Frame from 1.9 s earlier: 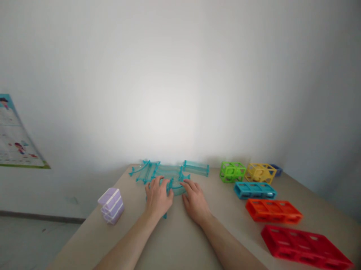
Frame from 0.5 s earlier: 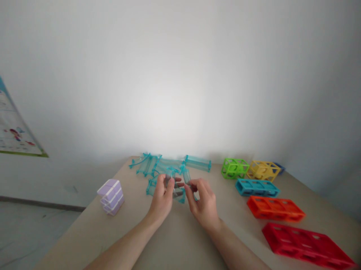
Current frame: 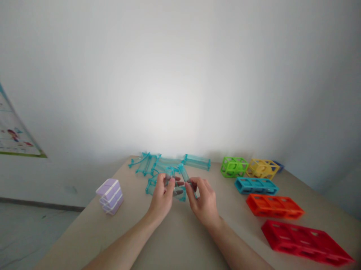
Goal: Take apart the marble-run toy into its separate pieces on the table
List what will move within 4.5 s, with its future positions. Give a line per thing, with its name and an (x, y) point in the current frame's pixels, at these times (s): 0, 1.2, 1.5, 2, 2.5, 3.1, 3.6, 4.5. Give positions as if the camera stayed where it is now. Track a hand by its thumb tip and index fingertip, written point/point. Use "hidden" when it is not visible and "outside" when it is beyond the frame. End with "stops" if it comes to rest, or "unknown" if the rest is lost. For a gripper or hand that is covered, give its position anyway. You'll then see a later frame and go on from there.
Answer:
teal curved track piece: (186, 177) (181, 185) (180, 181) (180, 181) (177, 185) (172, 177) (173, 176) (184, 182)
teal straight track piece: (197, 161) (197, 161) (193, 162) (182, 165) (180, 163) (189, 165) stops
left hand: (175, 178)/(173, 179) (148, 174)/(145, 165) (159, 175)/(157, 169) (167, 182)/(165, 173) (168, 182)/(166, 173) (167, 181)/(164, 168) (150, 164)/(154, 169) (146, 169)/(142, 160)
right hand: (188, 185)/(189, 185) (185, 179)/(183, 176) (195, 168)/(195, 159) (188, 168)/(185, 166) (184, 171)/(180, 168) (177, 167)/(176, 161) (159, 187)/(156, 184) (158, 189)/(158, 183)

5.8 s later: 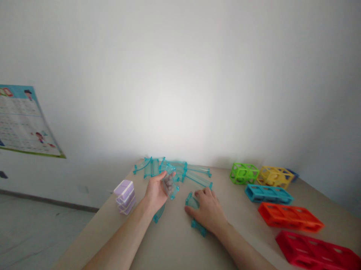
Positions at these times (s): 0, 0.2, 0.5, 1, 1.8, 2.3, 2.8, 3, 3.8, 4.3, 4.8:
teal curved track piece: (195, 214) (204, 215) (204, 213) (207, 205) (198, 211) (197, 208) (196, 211) (196, 213) (199, 203) (198, 212) (197, 217)
teal curved track piece: (170, 184) (176, 189) (181, 193) (186, 201) (187, 209) (188, 207) (189, 210) (190, 212) (190, 209) (193, 218) (192, 223)
left hand: (167, 172)/(166, 173) (174, 176)/(171, 176) (180, 180)/(178, 181) (187, 183)/(186, 183) (188, 184)/(188, 191) (187, 181)/(189, 188) (189, 183)/(188, 189) (190, 186)/(188, 189) (187, 186)/(186, 188) (191, 187)/(189, 190) (190, 186)/(192, 189)
right hand: (190, 206)/(195, 197) (204, 210)/(206, 209) (204, 212)/(206, 209) (203, 194)/(207, 188) (196, 197)/(195, 190) (197, 195)/(196, 190) (195, 197)/(194, 191) (194, 197)/(194, 193) (192, 201)/(192, 203) (199, 197)/(200, 201) (200, 199)/(200, 203)

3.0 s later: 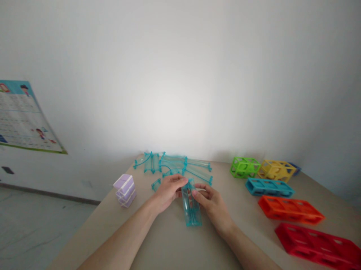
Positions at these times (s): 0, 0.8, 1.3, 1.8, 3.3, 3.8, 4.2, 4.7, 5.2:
teal curved track piece: (195, 206) (197, 197) (196, 205) (196, 210) (224, 178) (231, 179) stops
teal curved track piece: (188, 205) (188, 202) (191, 210) (190, 215) (223, 180) (230, 182) stops
teal straight track piece: (199, 164) (199, 164) (199, 164) (199, 164) (199, 164) (199, 164) (196, 164) (196, 181) (203, 192)
teal straight track piece: (199, 174) (199, 174) (199, 174) (199, 174) (199, 174) (194, 169) (195, 168) (189, 178) (184, 192)
left hand: (189, 179)/(187, 183) (186, 180)/(185, 182) (190, 181)/(189, 184) (189, 180)/(191, 183) (194, 194)/(197, 192) (191, 191)/(196, 191) (188, 189)/(189, 176) (190, 179)/(189, 171) (191, 180)/(189, 180)
right hand: (193, 190)/(193, 187) (191, 194)/(191, 196) (198, 191)/(199, 194) (199, 192)/(199, 196) (230, 180)/(225, 172) (196, 169)/(192, 159) (197, 169)/(195, 167) (192, 181)/(191, 182) (195, 182)/(195, 185)

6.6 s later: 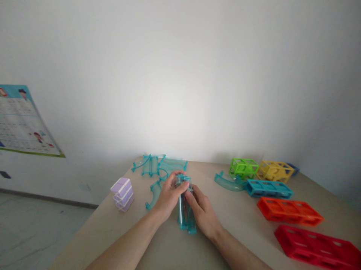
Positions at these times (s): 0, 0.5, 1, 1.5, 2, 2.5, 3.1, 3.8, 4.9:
teal curved track piece: (229, 181) (220, 177) (213, 174) (212, 165) stops
teal curved track piece: (228, 184) (219, 179) (212, 176) (211, 166) stops
teal straight track piece: (190, 207) (187, 206) (187, 206) (187, 208) (189, 207) (202, 212) (202, 211) (203, 210) (208, 184)
teal straight track piece: (183, 204) (179, 205) (179, 205) (180, 205) (182, 205) (195, 213) (196, 213) (197, 212) (207, 188)
left hand: (189, 182)/(185, 174) (187, 180)/(184, 175) (187, 181)/(184, 176) (190, 181)/(187, 177) (187, 179)/(186, 177) (194, 184)/(192, 183) (192, 185)/(191, 181) (192, 182)/(192, 184) (194, 193)/(194, 188)
right hand: (187, 191)/(181, 189) (220, 180)/(222, 174) (212, 179)/(210, 171) (205, 172)/(206, 160) (206, 175)/(204, 168) (195, 204)/(192, 188) (196, 201)/(196, 187) (199, 200)/(198, 186) (213, 187)/(207, 184)

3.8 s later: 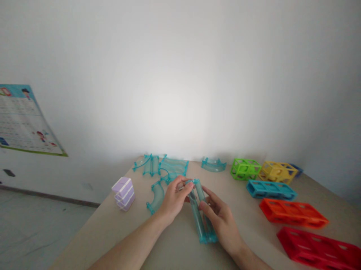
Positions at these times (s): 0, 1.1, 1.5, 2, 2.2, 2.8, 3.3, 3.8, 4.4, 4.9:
teal straight track piece: (205, 211) (209, 185) (213, 177) (217, 175) stops
teal straight track piece: (198, 213) (209, 189) (213, 181) (216, 178) stops
teal curved track piece: (159, 197) (159, 197) (159, 197) (159, 197) (159, 197) (159, 197) (159, 197) (157, 200) (156, 205) (176, 205)
teal arched track piece: (165, 173) (165, 173) (165, 173) (165, 173) (165, 173) (164, 174) (168, 170) (172, 171) (173, 172) (170, 176)
left hand: (194, 182)/(194, 184) (195, 194)/(195, 188) (191, 197)/(194, 190) (190, 197)/(194, 191) (189, 195)/(194, 190) (170, 185)/(175, 179) (170, 174)/(174, 172) (170, 172)/(171, 169) (170, 172)/(171, 169) (170, 177)/(169, 178)
right hand: (201, 201)/(200, 187) (214, 187)/(209, 184) (214, 181)/(214, 175) (213, 179)/(218, 173) (215, 179)/(219, 171) (199, 189)/(193, 186) (182, 222)/(169, 210) (158, 252)/(150, 215) (153, 255)/(153, 225) (184, 210)/(179, 200)

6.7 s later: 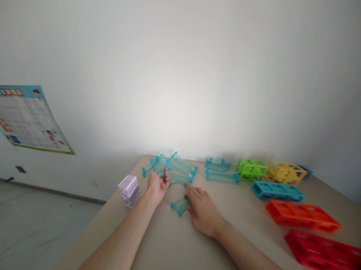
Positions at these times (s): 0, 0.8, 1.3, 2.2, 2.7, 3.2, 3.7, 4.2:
teal curved track piece: (183, 204) (183, 204) (185, 208) (195, 185) (195, 189) (192, 192) (188, 196) (186, 190)
teal curved track piece: (162, 165) (160, 163) (164, 166) (170, 171) (182, 186) (185, 193) (181, 196) (178, 194)
left hand: (164, 170)/(166, 168) (162, 164)/(163, 165) (170, 169)/(171, 166) (177, 168)/(174, 169) (188, 179)/(189, 184) (186, 172)/(189, 177) (187, 172)/(184, 179) (178, 166)/(182, 174)
right hand: (194, 209)/(185, 200) (194, 209)/(185, 200) (197, 215)/(188, 203) (202, 192)/(195, 177) (196, 188)/(200, 194) (194, 189)/(197, 196) (186, 200)/(189, 194) (184, 203)/(188, 187)

